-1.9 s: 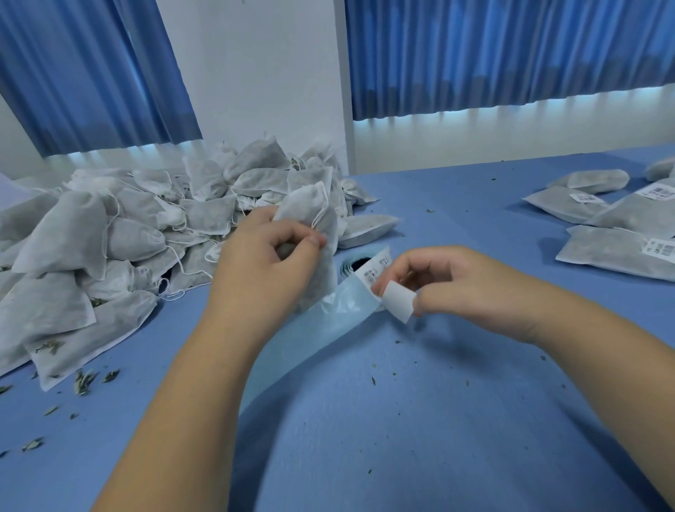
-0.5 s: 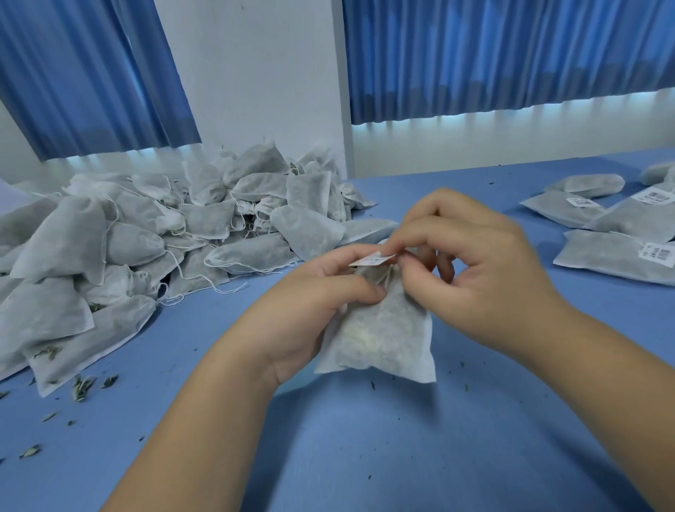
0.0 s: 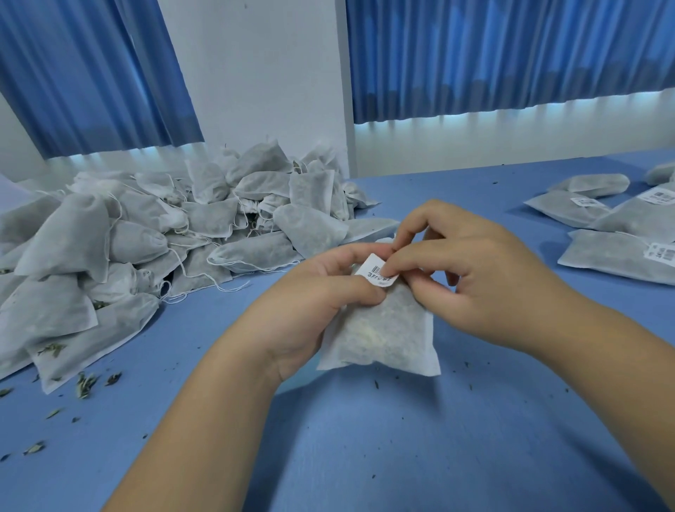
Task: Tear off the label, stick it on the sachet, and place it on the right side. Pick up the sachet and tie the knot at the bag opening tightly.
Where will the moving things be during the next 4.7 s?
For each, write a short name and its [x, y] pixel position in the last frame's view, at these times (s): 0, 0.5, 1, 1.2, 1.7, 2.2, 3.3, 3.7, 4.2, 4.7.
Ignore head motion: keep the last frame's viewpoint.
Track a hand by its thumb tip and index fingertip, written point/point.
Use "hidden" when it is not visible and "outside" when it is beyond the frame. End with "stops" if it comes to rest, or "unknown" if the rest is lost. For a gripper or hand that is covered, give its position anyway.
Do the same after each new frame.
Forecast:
white herb sachet: [382, 322] [368, 292] [390, 290] [392, 286] [534, 174] hidden hidden hidden hidden hidden
white barcode label: [377, 271] [366, 264] [384, 281] [390, 265] [561, 152] hidden hidden hidden hidden hidden
white herb sachet: [256, 252] [256, 252] [256, 252] [256, 252] [256, 252] [256, 252] [256, 216] [336, 218] [405, 310] [411, 332]
left hand: [385, 302]/[405, 258] [363, 255]/[354, 228] [385, 245]/[378, 261] [385, 253]/[382, 255] [357, 239]/[348, 227] [322, 255]/[334, 242] [238, 195]/[220, 176] [312, 174]/[299, 171] [401, 271]/[428, 244] [409, 274]/[418, 256]
right hand: [404, 271]/[380, 275] [408, 276]/[369, 276] [377, 276]/[378, 270] [390, 249]/[381, 270] [514, 181]/[507, 184] [443, 248]/[442, 253] [415, 279]/[411, 286] [413, 276]/[410, 282] [426, 235]/[399, 220] [406, 268]/[415, 283]

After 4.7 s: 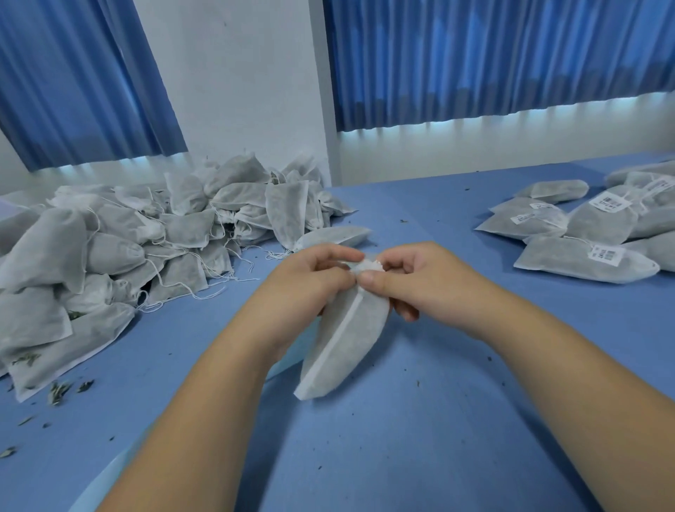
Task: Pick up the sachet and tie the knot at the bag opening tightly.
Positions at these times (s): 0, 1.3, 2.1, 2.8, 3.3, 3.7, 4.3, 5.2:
white herb sachet: [343, 333] [335, 331] [330, 361] [327, 354] [319, 359] [327, 353] [326, 358] [309, 359]
left hand: [360, 280]/[369, 263] [342, 275]/[361, 272] [397, 256]/[392, 282] [363, 249]/[383, 262] [390, 283]/[392, 308] [362, 264]/[358, 286] [362, 262]/[360, 286] [377, 282]/[367, 293]
right hand: [356, 274]/[363, 288] [339, 294]/[335, 288] [389, 247]/[393, 270] [361, 251]/[368, 265] [381, 258]/[380, 269] [375, 253]/[368, 252] [366, 267]/[368, 274] [378, 283]/[378, 291]

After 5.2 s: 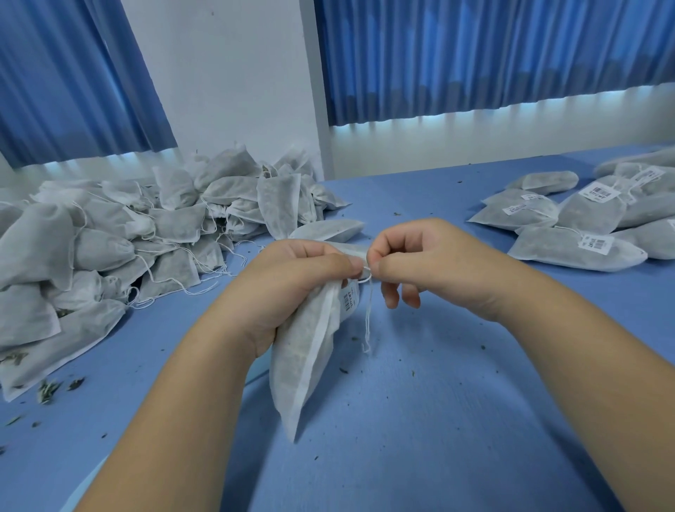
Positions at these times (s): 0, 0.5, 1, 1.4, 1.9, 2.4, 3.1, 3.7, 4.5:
white herb sachet: [304, 348] [308, 346] [305, 355] [304, 355] [312, 354] [322, 349] [317, 348] [294, 339] [314, 345]
left hand: [371, 272]/[361, 283] [356, 258]/[355, 276] [361, 255]/[348, 278] [360, 254]/[362, 283] [358, 254]/[349, 283] [354, 247]/[351, 273] [362, 248]/[360, 279] [339, 243]/[340, 267] [363, 279]/[358, 294]
right hand: [372, 273]/[372, 281] [355, 265]/[357, 261] [366, 272]/[358, 278] [361, 269]/[364, 285] [360, 264]/[355, 271] [359, 261]/[348, 275] [368, 260]/[377, 274] [383, 246]/[391, 255] [412, 210]/[425, 218]

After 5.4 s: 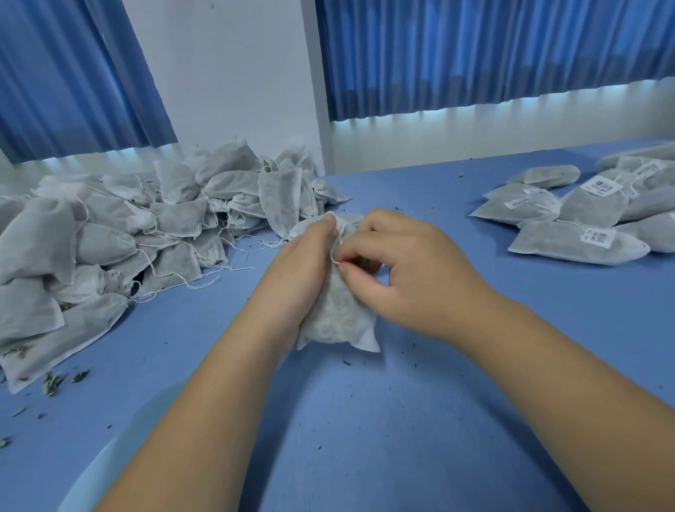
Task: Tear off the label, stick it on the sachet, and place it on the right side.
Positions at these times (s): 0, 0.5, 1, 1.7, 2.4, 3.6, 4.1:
white herb sachet: [337, 293] [316, 262] [268, 296] [271, 316] [283, 328] [266, 330] [257, 326]
white barcode label: hidden hidden [326, 306] hidden hidden [337, 318] [356, 292]
left hand: [339, 218]/[370, 247] [316, 237]/[322, 239] [285, 266]/[295, 284] [287, 292]/[300, 304] [299, 300]/[290, 301] [282, 302]/[271, 306] [275, 295]/[263, 295]
right hand: [340, 264]/[334, 264] [360, 236]/[337, 227] [336, 318]/[308, 295] [319, 315]/[331, 312] [344, 312]/[337, 302] [341, 315]/[327, 304] [370, 291]/[342, 287]

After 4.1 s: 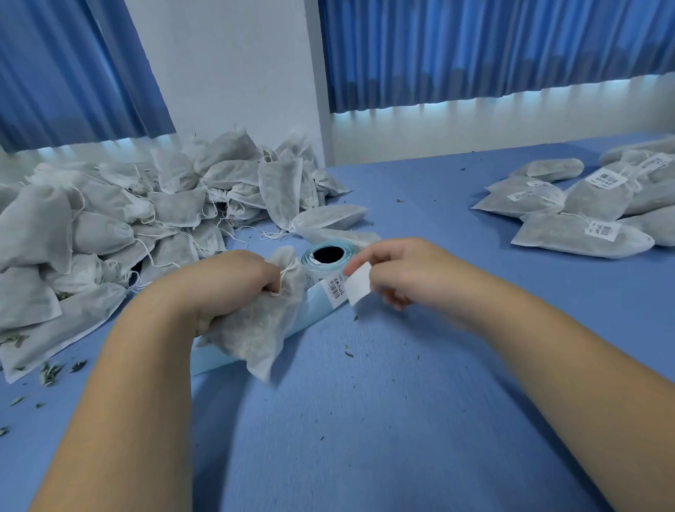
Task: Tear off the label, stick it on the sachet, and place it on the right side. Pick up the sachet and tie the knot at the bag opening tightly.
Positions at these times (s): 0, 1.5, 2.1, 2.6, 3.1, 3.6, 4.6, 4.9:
white herb sachet: [258, 317] [334, 300] [324, 294] [343, 262] [357, 267] [384, 221] [606, 195] [606, 195]
white barcode label: [359, 283] [346, 242] [338, 253] [350, 238] [362, 247] [382, 202] [623, 186] [623, 186]
left hand: [276, 285]/[264, 285] [341, 272]/[373, 263] [335, 251]/[364, 252] [356, 237]/[363, 244] [359, 225]/[371, 238] [372, 205]/[387, 208] [269, 197]/[275, 195] [279, 221]/[286, 201]
right hand: [372, 281]/[344, 278] [370, 238]/[348, 236] [368, 263]/[331, 256] [341, 259]/[351, 236] [359, 233]/[349, 248] [373, 240]/[362, 240] [391, 242]/[391, 243] [390, 243]/[387, 245]

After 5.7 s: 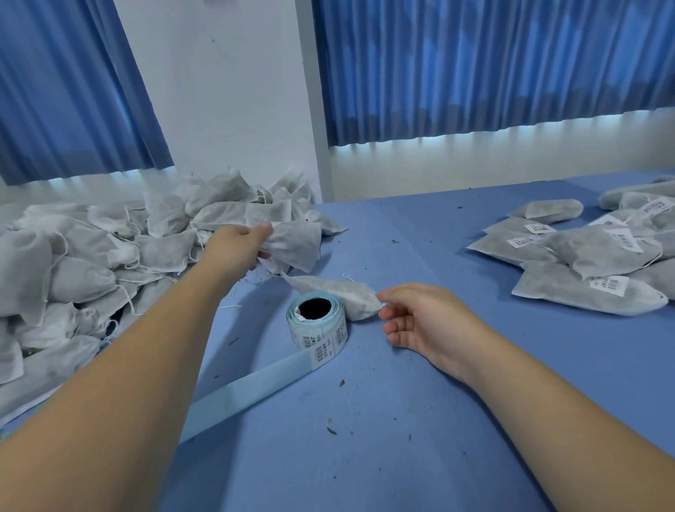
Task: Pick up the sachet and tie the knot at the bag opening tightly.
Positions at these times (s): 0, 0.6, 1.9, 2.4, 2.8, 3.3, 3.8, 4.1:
white herb sachet: [292, 244] [356, 226] [408, 316] [425, 328] [388, 390] [358, 366] [341, 381] [340, 409]
left hand: [267, 221]/[268, 247] [333, 187]/[327, 218] [414, 265]/[413, 246] [433, 274]/[430, 246] [428, 263]/[435, 309] [367, 246]/[395, 258] [386, 303]/[378, 331] [353, 278]/[343, 299]
right hand: [380, 297]/[376, 300] [390, 262]/[402, 247] [405, 277]/[387, 282] [438, 251]/[430, 250] [422, 271]/[425, 277] [388, 277]/[387, 293] [383, 285]/[383, 297] [393, 269]/[382, 251]

